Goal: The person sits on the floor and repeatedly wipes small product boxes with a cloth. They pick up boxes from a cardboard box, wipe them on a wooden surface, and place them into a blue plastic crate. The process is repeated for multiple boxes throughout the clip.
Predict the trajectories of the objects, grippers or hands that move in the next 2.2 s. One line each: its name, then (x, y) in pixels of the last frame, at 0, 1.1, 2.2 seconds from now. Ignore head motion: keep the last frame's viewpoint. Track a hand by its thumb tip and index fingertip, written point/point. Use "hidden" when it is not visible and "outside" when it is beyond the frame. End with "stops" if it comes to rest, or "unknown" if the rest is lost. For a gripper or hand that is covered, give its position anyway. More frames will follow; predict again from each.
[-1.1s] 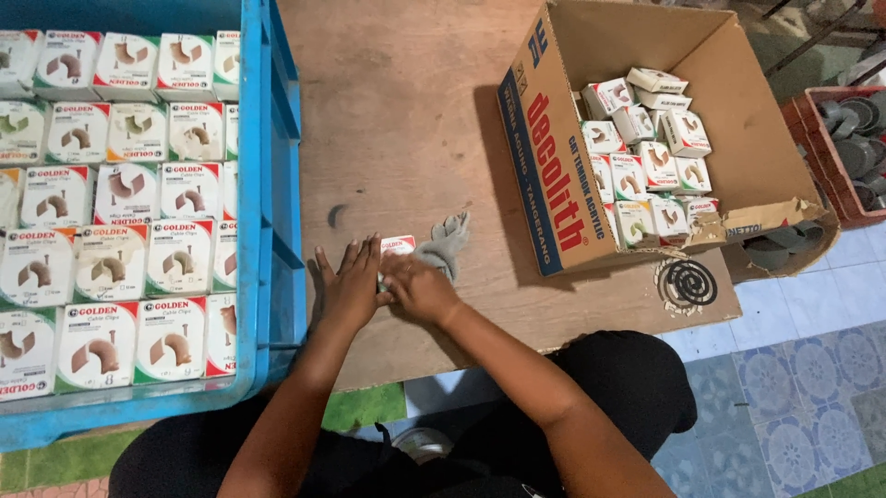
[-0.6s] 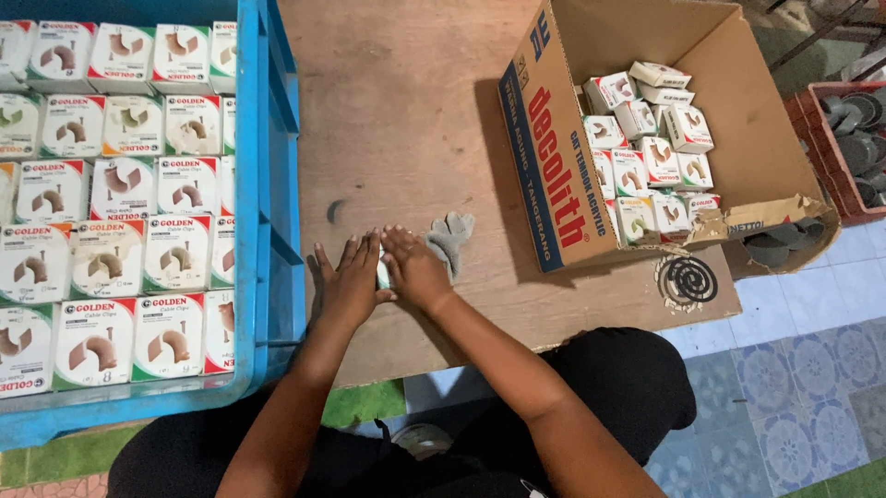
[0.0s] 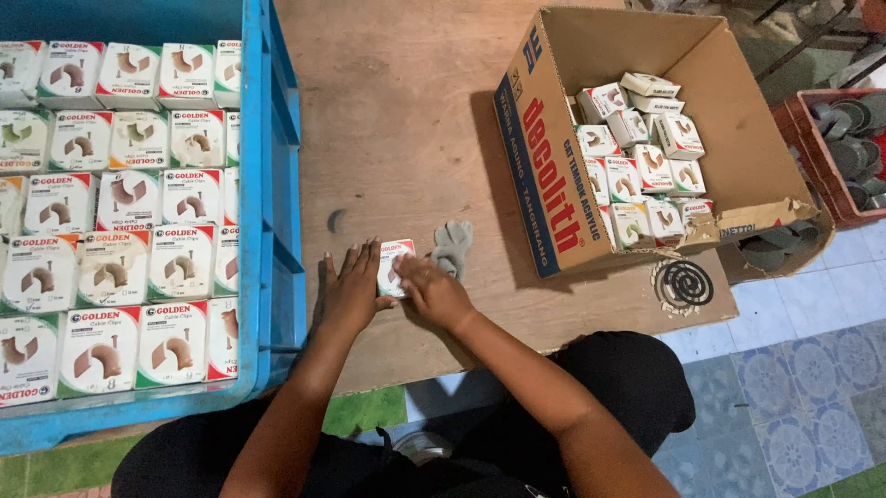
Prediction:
right hand: (400, 281)/(394, 268) (394, 286)/(386, 272) (403, 308)/(392, 234)

